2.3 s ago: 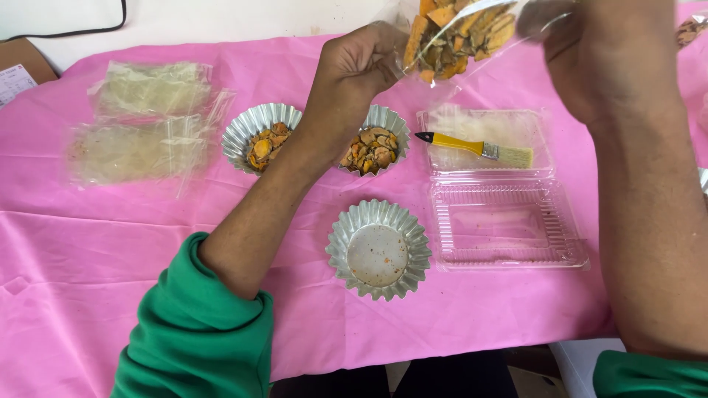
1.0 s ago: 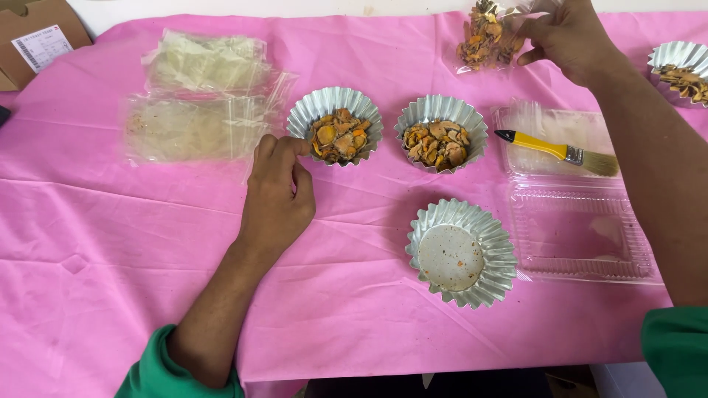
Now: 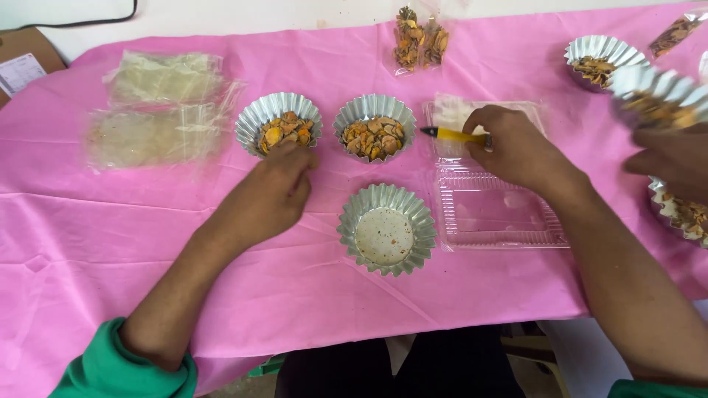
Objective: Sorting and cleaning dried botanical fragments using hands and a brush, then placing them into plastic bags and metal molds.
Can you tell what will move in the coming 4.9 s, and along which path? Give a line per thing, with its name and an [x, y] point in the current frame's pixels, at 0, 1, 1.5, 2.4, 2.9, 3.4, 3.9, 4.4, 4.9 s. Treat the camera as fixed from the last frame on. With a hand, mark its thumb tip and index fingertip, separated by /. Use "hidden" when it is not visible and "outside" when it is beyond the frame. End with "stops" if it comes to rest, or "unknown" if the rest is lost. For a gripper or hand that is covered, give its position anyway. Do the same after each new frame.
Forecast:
yellow-handled brush: [476, 138] [542, 101] [538, 108] [539, 105] [504, 133] stops
empty clear zip bag: hidden [480, 128] [475, 110] [431, 92] [369, 126] [351, 114] [370, 155] [372, 124] [491, 68]
left hand: [304, 180]/[318, 173] [463, 116]/[438, 116] [444, 88]/[439, 95] [408, 82]/[379, 108] [337, 121]/[323, 140] [323, 122]/[299, 145] [384, 176]/[342, 183] [379, 173]/[391, 159] [369, 163]/[371, 155]
right hand: [472, 150]/[467, 138] [540, 104]/[549, 97] [534, 107]/[546, 102] [532, 108]/[538, 112] [490, 118]/[479, 101] [421, 100]/[440, 60] [379, 206]/[383, 176] [409, 167]/[404, 145] [504, 89]/[526, 71]

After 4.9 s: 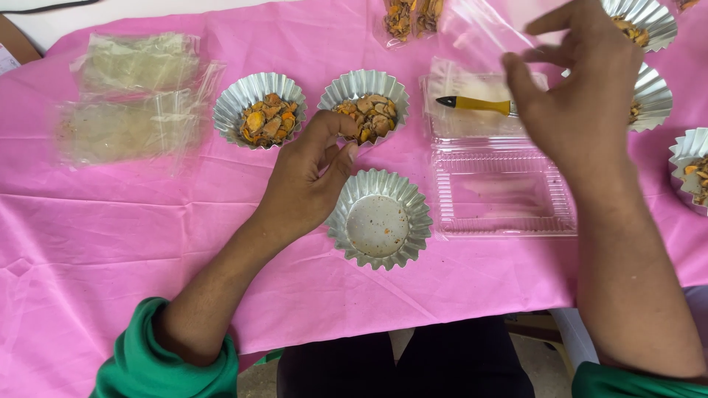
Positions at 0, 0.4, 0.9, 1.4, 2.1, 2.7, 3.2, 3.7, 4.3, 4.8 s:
yellow-handled brush: [498, 107] [498, 107] [541, 132] [540, 111] [620, 68] [606, 87] [603, 87] [612, 69] [615, 81] [481, 217]
empty clear zip bag: [492, 33] [481, 101] [487, 90] [487, 102] [493, 117] [491, 105] stops
left hand: [355, 149]/[356, 140] [359, 156]/[367, 153] [500, 148]/[495, 109] [470, 119]/[466, 132] [463, 116]/[446, 95] [468, 98]/[452, 83] [469, 95]/[450, 86] [470, 264]/[493, 260] [380, 132]/[370, 144] [232, 120]/[221, 118]
right hand: [507, 57]/[532, 34] [511, 63]/[518, 100] [529, 143]/[523, 118] [553, 96]/[562, 93] [631, 48]/[630, 47] [615, 53]/[606, 55] [611, 52]/[600, 55] [647, 40]/[663, 46] [661, 24]/[657, 18] [398, 198]/[410, 195]

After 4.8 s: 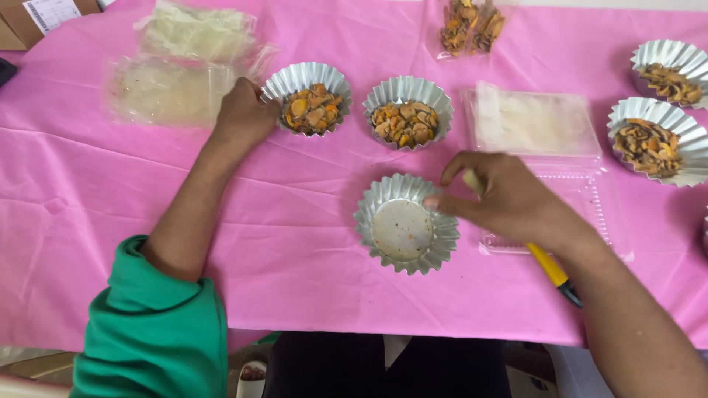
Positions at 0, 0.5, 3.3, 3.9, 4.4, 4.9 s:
yellow-handled brush: [522, 234] [499, 229] [512, 191] [470, 196] [455, 195] [542, 167]
fluted metal mold: [306, 97] [306, 105] [187, 19] hidden hidden hidden
fluted metal mold: [406, 223] [421, 207] [413, 237] stops
dried orange slice: hidden hidden [426, 180] [421, 180] [410, 193] [405, 179]
left hand: [276, 102]/[265, 99] [258, 98]/[264, 105] [274, 100]/[279, 101] [417, 182]/[447, 172] [404, 192]/[427, 181] [397, 185]/[423, 167]
right hand: [429, 204]/[440, 204] [436, 184]/[453, 195] [442, 229]/[454, 164] [431, 200]/[431, 161] [456, 217]/[464, 161] [577, 183]/[566, 158]

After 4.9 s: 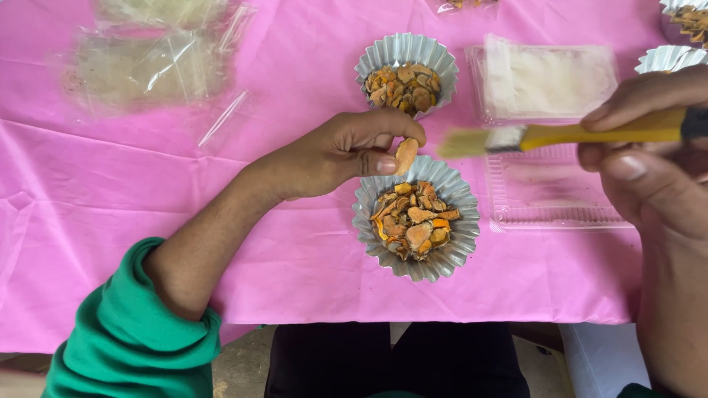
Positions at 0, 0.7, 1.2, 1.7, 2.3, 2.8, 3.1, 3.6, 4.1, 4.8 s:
yellow-handled brush: [570, 134] [550, 164] [509, 205] [542, 189] [552, 191] [521, 198] [519, 197] [551, 182] [529, 214] [541, 185]
left hand: [397, 163]/[426, 140] [394, 160]/[428, 140] [396, 162]/[422, 150] [400, 153]/[431, 134] [387, 162]/[427, 150] [389, 158]/[427, 150] [391, 163]/[429, 140] [397, 166]/[432, 142] [393, 160]/[429, 151] [399, 171]/[431, 154]
right hand: [614, 152]/[599, 122] [587, 184]/[553, 168] [560, 212]/[529, 205] [543, 204]/[532, 215] [582, 208]/[545, 195] [582, 211]/[539, 194] [549, 209]/[524, 195] [586, 207]/[554, 181] [567, 222]/[527, 201] [602, 199]/[551, 178]

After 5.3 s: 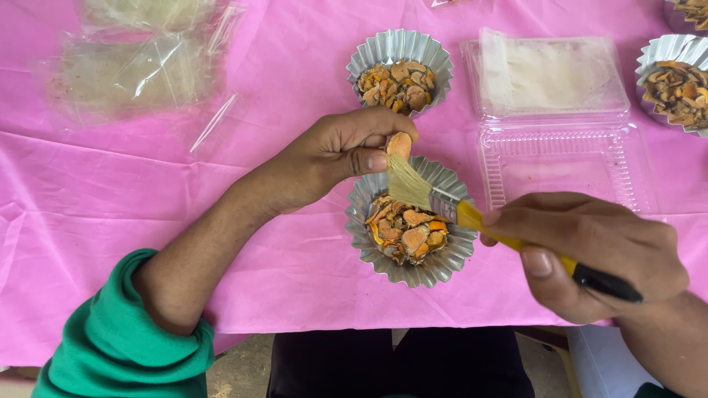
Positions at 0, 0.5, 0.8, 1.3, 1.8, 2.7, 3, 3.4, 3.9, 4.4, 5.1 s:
yellow-handled brush: [498, 230] [532, 204] [545, 204] [505, 227] [547, 206] [483, 150] [487, 149] [497, 170] [550, 177] [517, 171] [504, 177]
dried orange slice: [398, 149] [399, 158] [401, 159] [401, 152] [403, 160] [446, 168] [447, 167] [412, 142] [404, 126] [403, 131] [407, 135]
left hand: [391, 159]/[417, 145] [389, 163]/[421, 144] [388, 164]/[424, 149] [391, 161]/[420, 146] [394, 166]/[420, 158] [431, 174]/[444, 179] [430, 170]/[425, 186] [399, 138]/[388, 158] [384, 128]/[368, 151] [392, 128]/[380, 151] [395, 128]/[379, 152]
right hand: [548, 248]/[512, 225] [575, 246]/[532, 209] [594, 230]/[541, 191] [550, 242]/[523, 225] [542, 191]/[521, 221] [462, 166]/[464, 151] [469, 162]/[472, 151] [535, 199]/[521, 175] [575, 193]/[555, 167] [560, 188]/[541, 170] [545, 203]/[520, 169]

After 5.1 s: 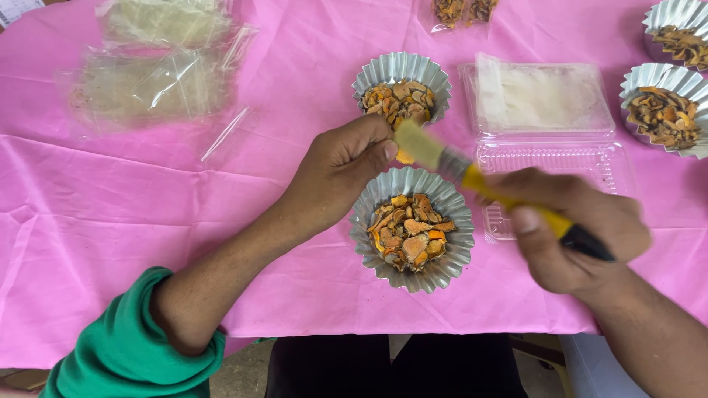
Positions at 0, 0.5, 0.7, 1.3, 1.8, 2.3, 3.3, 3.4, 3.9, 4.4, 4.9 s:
yellow-handled brush: [494, 189] [527, 192] [496, 204] [496, 207] [539, 196] [528, 131] [471, 130] [467, 133] [455, 143] [514, 171] [513, 180]
dried orange slice: [405, 150] [407, 147] [408, 145] [409, 146] [410, 150] [416, 148] [433, 179] [432, 182] [431, 195] [411, 154] [404, 146]
left hand: [394, 143]/[379, 166] [394, 145]/[385, 166] [395, 146]/[382, 167] [397, 149]/[385, 170] [396, 149]/[381, 170] [399, 150]/[384, 173] [410, 173]/[416, 188] [410, 173]/[415, 190] [415, 188]/[398, 206] [395, 158]/[372, 174] [388, 145]/[364, 165]
right hand: [531, 213]/[509, 182] [563, 203]/[539, 190] [529, 215]/[514, 197] [532, 225]/[513, 217] [568, 212]/[535, 193] [535, 184]/[516, 159] [445, 187]/[443, 156] [444, 191]/[440, 160] [448, 205]/[433, 174] [556, 188]/[528, 148] [550, 218]/[525, 184]

